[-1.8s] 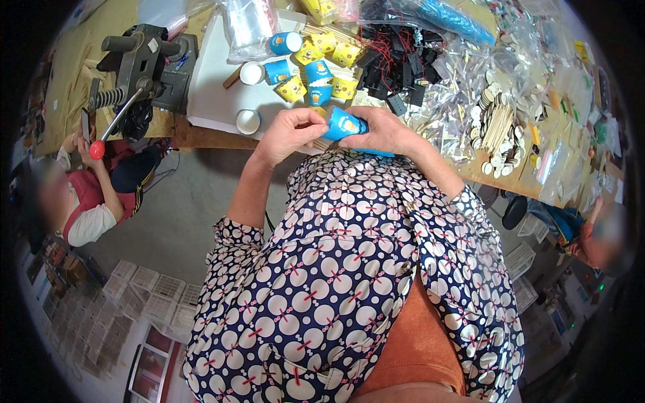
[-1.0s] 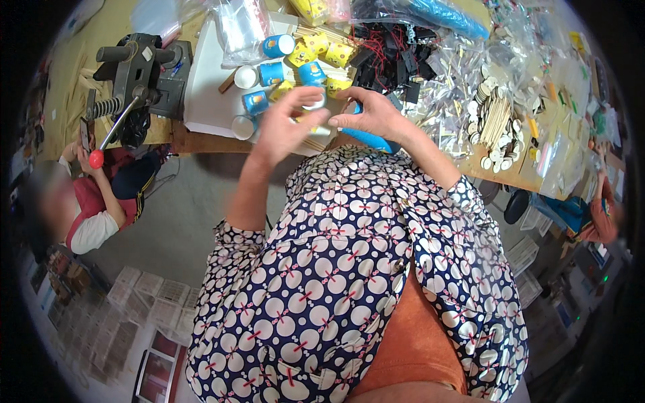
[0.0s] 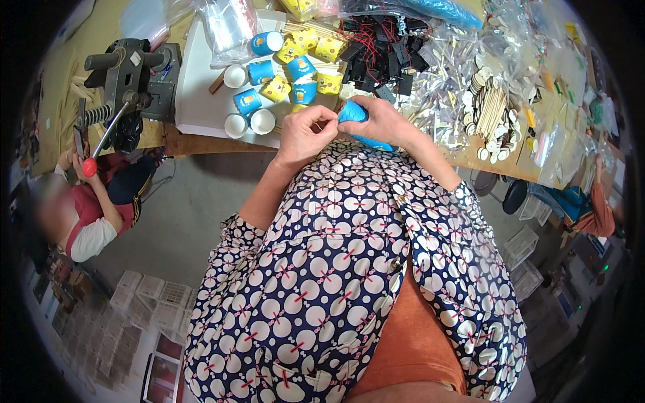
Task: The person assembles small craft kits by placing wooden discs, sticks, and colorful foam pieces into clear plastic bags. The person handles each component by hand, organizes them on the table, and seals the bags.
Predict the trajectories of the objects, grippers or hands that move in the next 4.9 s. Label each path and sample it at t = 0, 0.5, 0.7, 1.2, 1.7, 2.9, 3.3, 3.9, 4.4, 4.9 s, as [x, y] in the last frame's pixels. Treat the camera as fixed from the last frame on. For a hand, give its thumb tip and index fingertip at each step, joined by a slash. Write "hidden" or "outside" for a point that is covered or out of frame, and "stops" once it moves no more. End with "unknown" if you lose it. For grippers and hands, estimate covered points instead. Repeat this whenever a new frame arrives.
blue paper cup: [351, 113] [300, 89] [278, 65] [277, 75] stops
blue paper cup: hidden [347, 109] [344, 104] [330, 100] [315, 76] [342, 74] stops
blue paper cup: hidden hidden hidden hidden [345, 100] [304, 69] [306, 74] stops
blue paper cup: hidden hidden hidden hidden hidden [346, 108] [347, 107] [326, 98] [326, 101] [228, 60]
stack of blue paper cups: [365, 129] [362, 124] [359, 119] [360, 124] [357, 118] [356, 120] [356, 122] [355, 128] [355, 128] [346, 100]
left hand: [334, 123]/[335, 120] [282, 97]/[281, 95] [274, 87]/[270, 79] [309, 101]/[310, 101] [321, 102]/[317, 94] [292, 86]/[287, 74] [331, 107]/[332, 110] [309, 109]/[310, 106] [309, 109]/[310, 110] [242, 84]/[239, 76]
right hand: [341, 129]/[347, 107] [339, 123]/[344, 102] [337, 121]/[343, 96] [333, 123]/[339, 97] [331, 121]/[338, 94] [340, 118]/[339, 104] [334, 123]/[335, 106] [334, 110]/[332, 90] [335, 112]/[331, 93] [328, 76]/[327, 63]

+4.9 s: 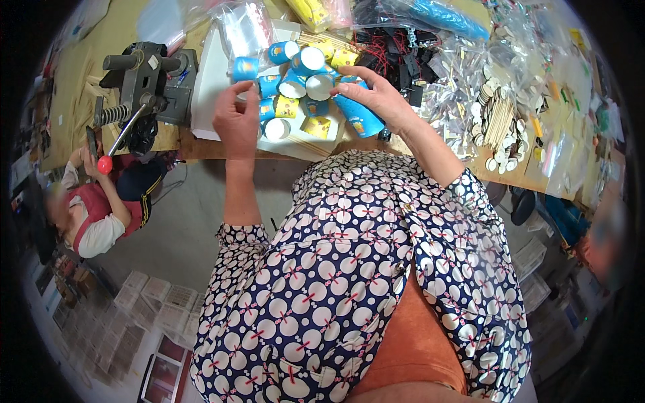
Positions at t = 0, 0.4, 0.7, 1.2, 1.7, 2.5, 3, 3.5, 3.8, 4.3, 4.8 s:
blue paper cup: [245, 69] [284, 28] stops
blue paper cup: [308, 60] [307, 38] stops
blue paper cup: [350, 96] [356, 114] [351, 115] [321, 106] [240, 93] stops
blue paper cup: hidden hidden hidden [353, 124] [349, 116] [277, 63] stops
blue paper cup: hidden hidden hidden hidden hidden [350, 118] [348, 119] [303, 98] [263, 89] [264, 101] [264, 101]
stack of blue paper cups: [359, 111] [365, 125] [361, 125] [363, 130] [358, 128] [357, 129] [356, 129] [360, 128] [353, 127] stops
left hand: [258, 92]/[255, 85] [337, 115]/[341, 115] [326, 111]/[332, 111] [304, 104]/[309, 106] [333, 119]/[336, 118] [337, 122]/[340, 124] [333, 127]/[338, 128] [288, 106]/[288, 105] [304, 109]/[304, 101] [327, 123]/[329, 123] [326, 119]/[330, 122]
right hand: [341, 87]/[340, 74] [352, 112]/[345, 106] [349, 119]/[347, 105] [349, 126]/[346, 115] [338, 131]/[337, 109] [337, 135]/[341, 105] [335, 139]/[336, 106] [340, 133]/[345, 109] [336, 135]/[334, 105] stops

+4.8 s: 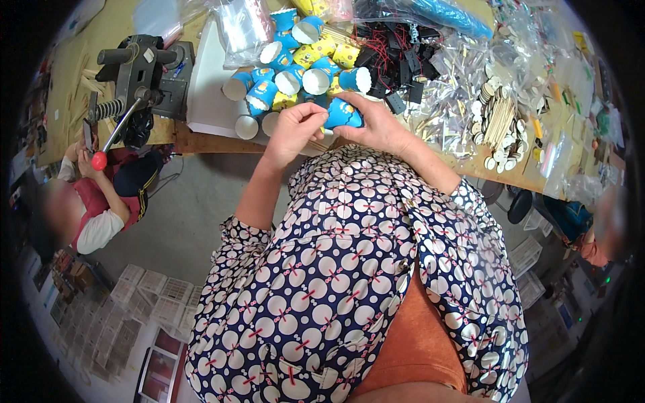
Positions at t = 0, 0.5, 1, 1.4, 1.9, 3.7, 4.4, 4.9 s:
blue paper cup: [342, 114] [342, 109] [339, 101] [260, 73] [256, 53] [256, 53] hidden hidden
blue paper cup: hidden hidden [358, 116] [345, 103] [351, 114] [309, 111] [325, 108] [325, 108]
bundle of red-striped zip bags: [243, 29] [243, 29] [243, 29] [243, 29] [243, 29] [243, 29] [229, 22] [182, 11]
clear plastic outer bag: [243, 34] [243, 34] [243, 34] [243, 34] [243, 34] [243, 34] [229, 22] [183, 13]
left hand: [325, 113]/[328, 116] [321, 105]/[324, 106] [315, 102]/[321, 103] [245, 82]/[249, 82] [297, 92]/[297, 84] [303, 123]/[296, 97] [240, 26]/[233, 27] [185, 19]/[188, 12]
right hand: [337, 132]/[337, 97] [338, 123]/[342, 92] [341, 117]/[347, 84] [344, 115]/[348, 91] [347, 85]/[327, 93] [352, 123]/[347, 118] [361, 124]/[358, 119] [384, 141]/[379, 137]

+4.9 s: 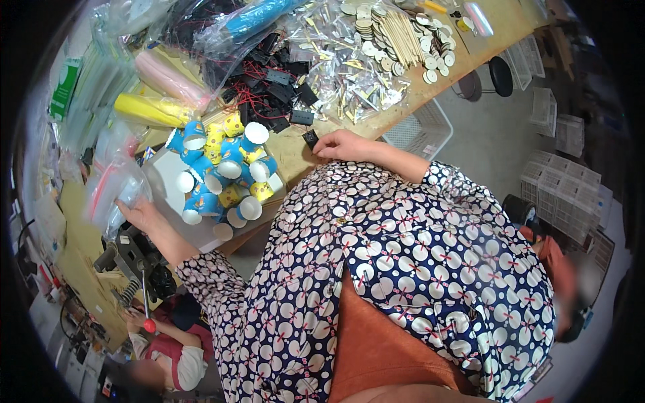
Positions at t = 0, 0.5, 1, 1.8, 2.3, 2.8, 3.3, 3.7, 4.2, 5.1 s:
bundle of red-striped zip bags: [116, 193] [311, 158] [322, 157] [296, 209] [299, 204] [312, 192] [329, 176] [297, 158] [322, 167] [293, 172]
clear plastic outer bag: [118, 195] [309, 159] [320, 158] [293, 212] [294, 210] [306, 200] [317, 183] [283, 154] [314, 156] [288, 155]
left hand: [123, 196]/[121, 188] [298, 169]/[299, 161] [309, 167]/[306, 158] [290, 207]/[276, 196] [294, 197]/[277, 183] [297, 185]/[279, 168] [311, 189]/[289, 167] [277, 175]/[267, 170] [312, 164]/[306, 146] [274, 178]/[280, 150]
right hand: [320, 155]/[316, 154] [352, 139]/[340, 139] [380, 135]/[376, 131] [399, 139]/[412, 140] [377, 245]/[377, 242] [378, 225]/[377, 226] [379, 177]/[377, 182] [378, 139]/[375, 137] [347, 156]/[329, 149] [335, 167]/[324, 152]

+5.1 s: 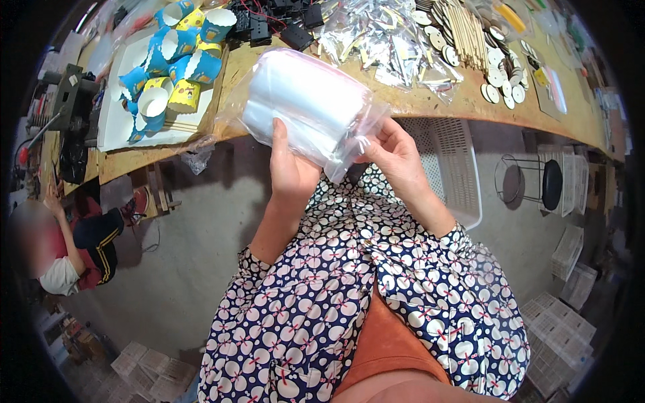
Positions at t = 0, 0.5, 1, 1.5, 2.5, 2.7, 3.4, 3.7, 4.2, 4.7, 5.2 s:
bundle of red-striped zip bags: [305, 106] [327, 111] [333, 117] [343, 164] [320, 98] [345, 69] [338, 88] [318, 98] [290, 109] [279, 112] [327, 100]
clear plastic outer bag: [307, 111] [325, 115] [320, 116] [231, 108] [118, 52] stops
left hand: [277, 118]/[301, 100] [328, 145]/[332, 130] [263, 106]/[281, 94] [144, 91]/[154, 75] [177, 100]/[171, 75] [255, 118]/[265, 106] [271, 96]/[279, 94] [282, 108]/[304, 83] [297, 122]/[293, 95] [287, 124]/[281, 100] [330, 116]/[324, 89]
right hand: [360, 141]/[353, 121] [357, 138]/[347, 116] [357, 148]/[349, 132] [361, 163]/[352, 138] [336, 114]/[335, 95] [361, 99]/[356, 82] [372, 104]/[372, 84] [350, 119]/[329, 102] [331, 145]/[318, 111] [395, 78]/[402, 62] [339, 107]/[328, 85]

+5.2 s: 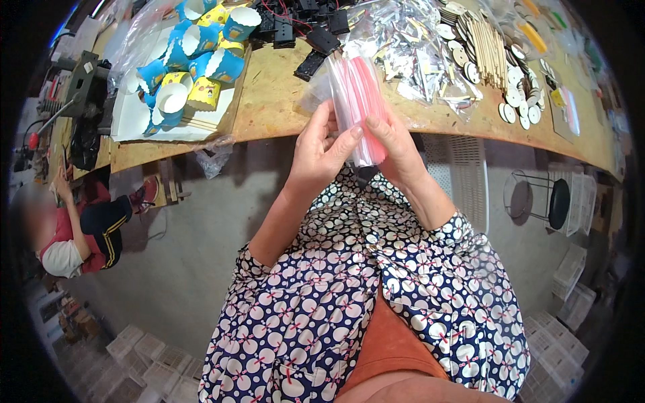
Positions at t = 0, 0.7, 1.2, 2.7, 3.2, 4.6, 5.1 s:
bundle of red-striped zip bags: [353, 109] [334, 90] [337, 89] [326, 84] [317, 83] [311, 80] [304, 72]
left hand: [355, 126]/[349, 98] [349, 115]/[330, 85] [312, 85]/[313, 90] [301, 108]/[267, 73] [321, 113]/[317, 81] [310, 85]/[303, 87] [293, 81]/[288, 85]
right hand: [365, 118]/[353, 93] [370, 96]/[346, 89] [351, 95]/[342, 92] [347, 118]/[340, 96] [346, 124]/[340, 101] [348, 121]/[353, 91] [332, 115]/[326, 87]

